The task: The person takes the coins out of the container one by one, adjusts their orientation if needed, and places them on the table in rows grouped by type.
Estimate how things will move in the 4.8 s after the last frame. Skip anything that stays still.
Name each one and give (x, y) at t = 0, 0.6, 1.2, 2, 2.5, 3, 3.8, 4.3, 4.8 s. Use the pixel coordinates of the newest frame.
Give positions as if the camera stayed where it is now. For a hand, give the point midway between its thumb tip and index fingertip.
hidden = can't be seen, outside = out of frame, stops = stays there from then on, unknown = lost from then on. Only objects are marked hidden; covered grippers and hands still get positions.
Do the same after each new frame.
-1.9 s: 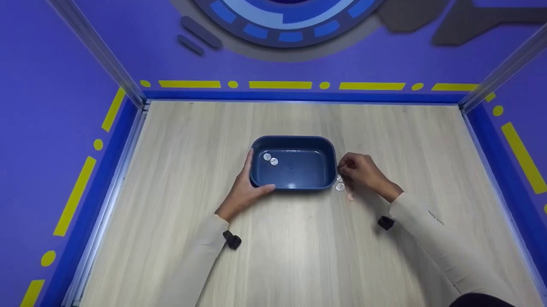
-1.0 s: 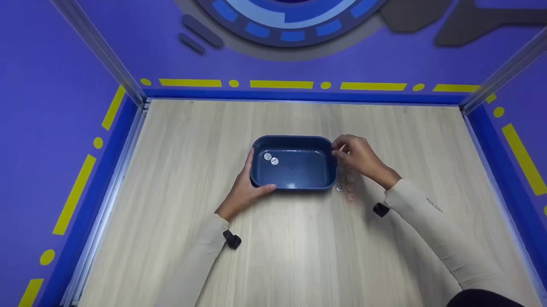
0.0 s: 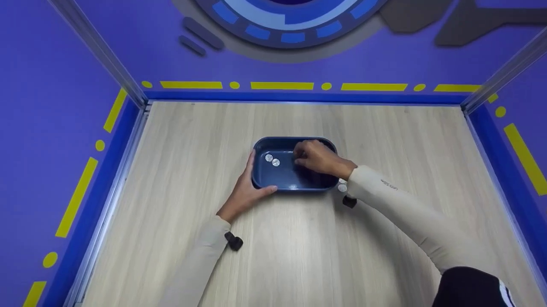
silver coin: (275, 162) (275, 162) (275, 162) (283, 163) (298, 165) (314, 161) (333, 154) (343, 152) (340, 159)
right hand: (298, 162) (286, 166) (278, 166) (286, 167) (300, 167) (317, 163) (334, 155) (346, 156) (344, 162)

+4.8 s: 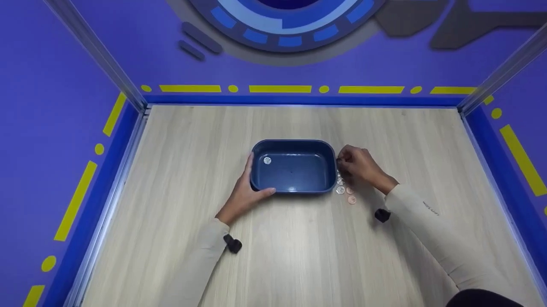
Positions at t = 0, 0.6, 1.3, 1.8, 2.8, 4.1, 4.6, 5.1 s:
silver coin: (268, 160) (268, 160) (268, 160) (268, 160) (268, 160) (268, 160) (274, 164) (288, 163)
right hand: (342, 164) (340, 165) (343, 154) (330, 154) (291, 161) (272, 166) (277, 169) (291, 165)

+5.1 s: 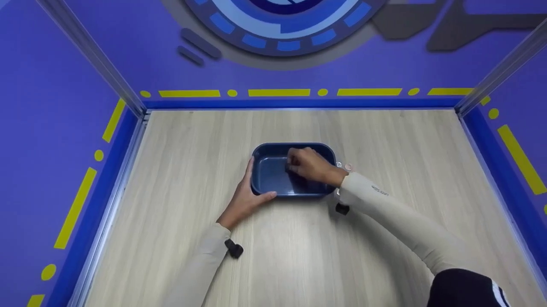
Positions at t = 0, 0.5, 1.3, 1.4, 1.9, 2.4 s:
silver coin: (289, 166) (307, 164) (336, 164) (340, 165) (348, 182) (340, 200)
right hand: (292, 169) (310, 165) (339, 166) (342, 168) (353, 185) (345, 203)

